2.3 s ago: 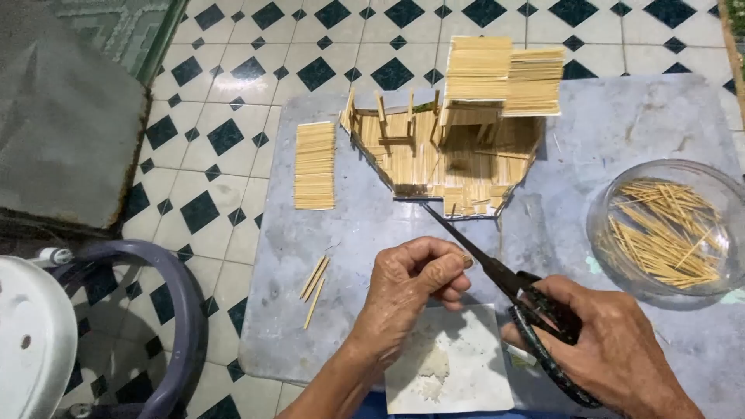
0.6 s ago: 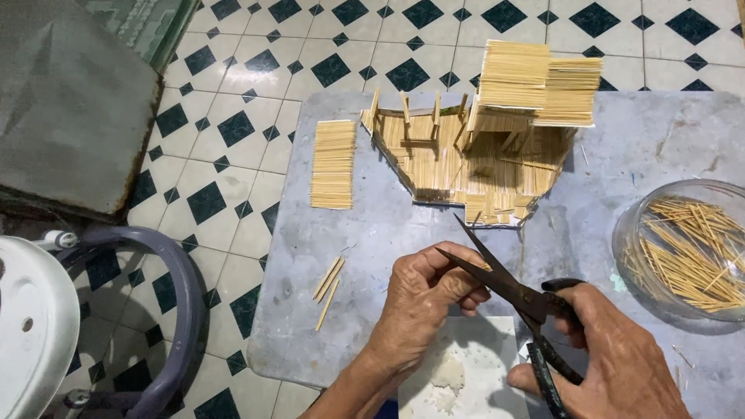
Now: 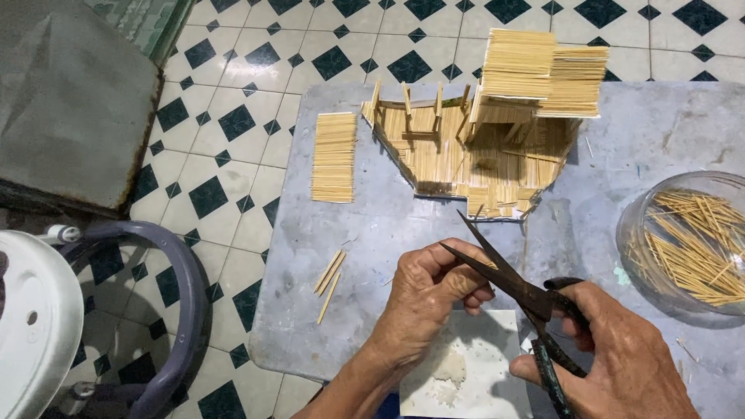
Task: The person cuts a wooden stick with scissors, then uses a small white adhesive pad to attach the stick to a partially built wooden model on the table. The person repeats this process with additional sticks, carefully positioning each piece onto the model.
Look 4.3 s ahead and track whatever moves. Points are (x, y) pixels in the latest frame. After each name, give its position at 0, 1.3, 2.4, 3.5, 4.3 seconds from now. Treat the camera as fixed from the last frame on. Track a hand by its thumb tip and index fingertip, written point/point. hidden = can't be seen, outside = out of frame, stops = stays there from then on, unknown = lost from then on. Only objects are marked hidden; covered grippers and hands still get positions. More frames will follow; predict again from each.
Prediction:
black scissors: (536, 301) (548, 310) (729, 341) (667, 337) (663, 343)
small bunch of short wooden sticks: (488, 267) hidden (712, 294) hidden hidden
left hand: (486, 264)/(492, 266) (504, 266)/(512, 270) (706, 283)/(698, 293) (644, 271)/(642, 286) (662, 280)/(661, 288)
right hand: (515, 361)/(543, 308) (536, 351)/(565, 341) (679, 355)/(680, 402) (616, 370)/(680, 379) (619, 371)/(655, 388)

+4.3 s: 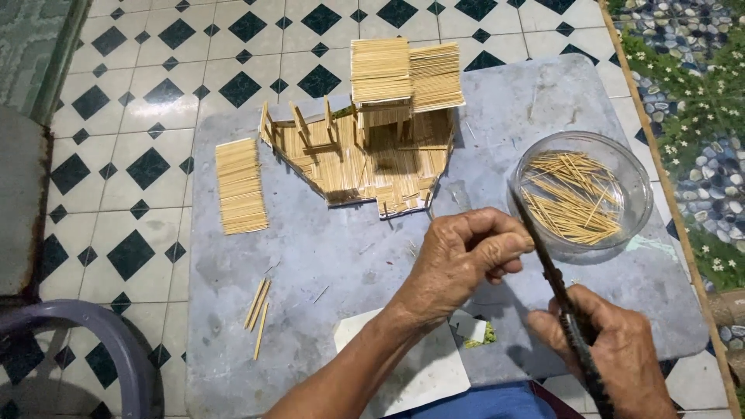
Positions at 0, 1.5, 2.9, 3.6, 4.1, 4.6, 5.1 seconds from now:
black scissors: (559, 289) (523, 274) (563, 250) (543, 249) (552, 255) (550, 249) (522, 267)
small bunch of short wooden sticks: hidden (503, 291) (480, 269) (481, 283) (481, 276) (479, 283) (478, 294)
left hand: (523, 239)/(526, 244) (500, 289)/(501, 293) (484, 281)/(485, 264) (482, 293)/(485, 276) (479, 283)/(480, 283) (475, 288)/(476, 298) (486, 304)/(483, 307)
right hand: (532, 324)/(561, 330) (538, 301)/(542, 269) (501, 271)/(521, 266) (493, 287)/(502, 275) (493, 290)/(521, 286) (490, 281)/(503, 272) (482, 291)/(500, 280)

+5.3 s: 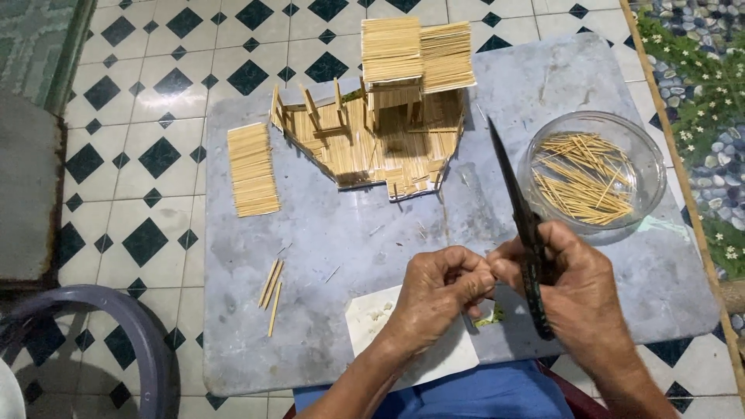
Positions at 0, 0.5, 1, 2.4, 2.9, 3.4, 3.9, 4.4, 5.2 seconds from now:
black scissors: (530, 235) (605, 158) (588, 156) stops
small bunch of short wooden sticks: (490, 269) (489, 254) (483, 250) (474, 265) (471, 255) (473, 257) (474, 258) stops
left hand: (493, 277)/(491, 282) (487, 261)/(485, 269) (479, 260)/(480, 262) (474, 266)/(474, 271) (450, 251)/(458, 248) (412, 244)/(423, 241) (413, 251)/(425, 248) (450, 269)/(461, 262) (457, 274)/(459, 283)
right hand: (494, 265)/(507, 253) (599, 195)/(634, 189) (585, 195)/(628, 167) (479, 256)/(481, 258) (480, 247)/(480, 249) (470, 250)/(475, 248) (473, 250)/(479, 248) (483, 249)/(481, 253) (470, 269)/(465, 268)

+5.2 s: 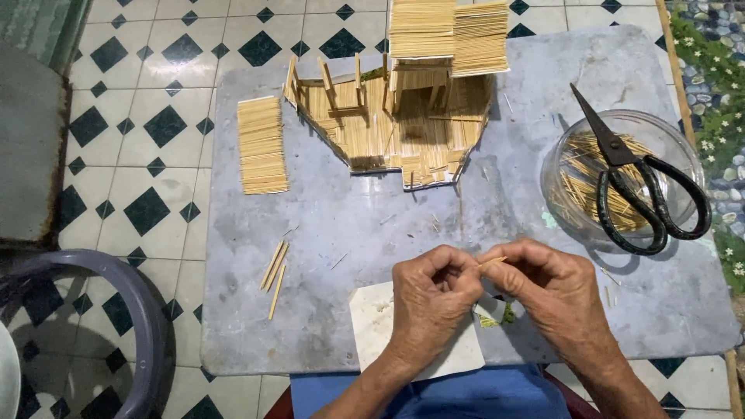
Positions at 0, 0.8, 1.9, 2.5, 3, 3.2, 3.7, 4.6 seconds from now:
small bunch of short wooden sticks: (490, 262) hidden (487, 263) (487, 270) (457, 257) (446, 253) (442, 256) (447, 259)
small white card square: (492, 308) (492, 308) (492, 308) (492, 308) (492, 308) (492, 308) (492, 308) (517, 287)
left hand: (473, 272)/(475, 282) (458, 269)/(470, 263) (479, 277)/(481, 289) (486, 276)/(488, 285) (455, 264)/(459, 278) (445, 259)/(449, 271) (442, 263)/(447, 274) (444, 269)/(451, 277)
right hand: (486, 268)/(481, 266) (491, 247)/(497, 247) (486, 269)/(482, 275) (491, 266)/(492, 276) (498, 298)/(494, 283) (489, 319)/(498, 297) (489, 315)/(496, 295) (535, 309)/(533, 302)

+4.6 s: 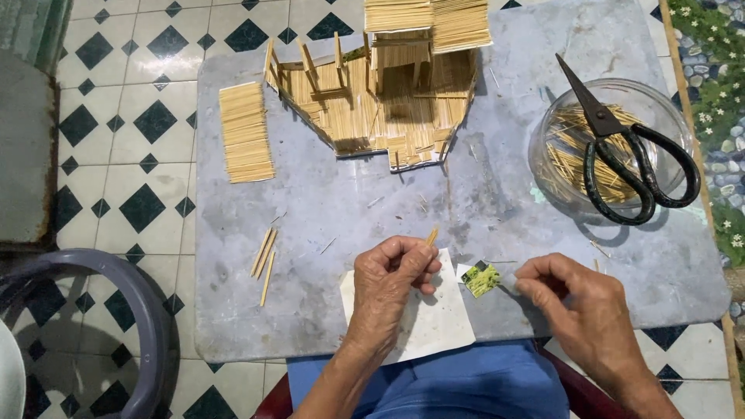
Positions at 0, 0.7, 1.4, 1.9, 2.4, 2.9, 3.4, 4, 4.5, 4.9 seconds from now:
small bunch of short wooden sticks: (432, 237) (440, 239) (434, 236) (434, 238) (432, 238) (434, 241) (443, 245) (440, 245) (450, 246) (435, 248)
small white card square: (504, 263) (487, 314) stops
small white card square: (462, 274) (462, 274) (462, 274) (462, 274) (462, 274) (467, 261) (462, 259) (465, 250) (456, 250) (458, 257)
green patterned card piece: (481, 278) (481, 278) (488, 280) (520, 299) (518, 297) (515, 295) stops
left hand: (429, 247)/(436, 255) (439, 247)/(443, 254) (432, 244)/(437, 253) (432, 246)/(440, 255) (430, 247)/(436, 255) (434, 247)/(437, 259) (441, 253)/(446, 263) (439, 252)/(444, 262) (449, 256)/(452, 263) (434, 259)/(440, 265)
right hand: (522, 284)/(520, 278) (494, 304)/(491, 298) (507, 282)/(501, 279) (531, 284)/(523, 278) (476, 281)/(481, 267) (491, 253)/(486, 262) (480, 252)/(474, 253) (478, 251)/(477, 251) (467, 258)/(466, 247) (477, 260)/(475, 255)

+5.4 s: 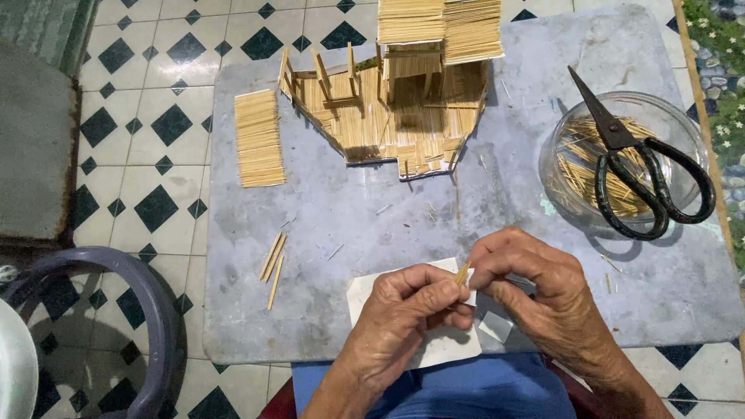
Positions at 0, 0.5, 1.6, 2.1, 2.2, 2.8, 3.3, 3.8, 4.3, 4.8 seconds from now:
small bunch of short wooden sticks: (462, 274) (475, 274) (465, 273) (464, 268) (464, 267) (487, 247) (486, 252) (486, 256) (485, 261) (482, 264)
small white card square: (469, 277) (469, 269) (464, 269) (465, 267) (465, 266) (456, 264) (443, 261) (451, 257) (464, 255) (470, 258)
left hand: (458, 287)/(466, 293) (465, 281)/(471, 288) (456, 281)/(455, 274) (465, 275)/(457, 263) (466, 276)/(457, 266) (450, 269)/(446, 268) (438, 266)/(433, 266) (445, 262)/(442, 261) (460, 263)/(457, 264) (466, 267)/(462, 268)
right hand: (476, 278)/(474, 284) (472, 287)/(470, 282) (473, 260)/(472, 274) (475, 258)/(471, 267) (477, 259)/(475, 266) (495, 241)/(500, 245) (491, 242)/(499, 247) (500, 239)/(502, 243) (494, 250)/(486, 259) (494, 255)/(492, 262)

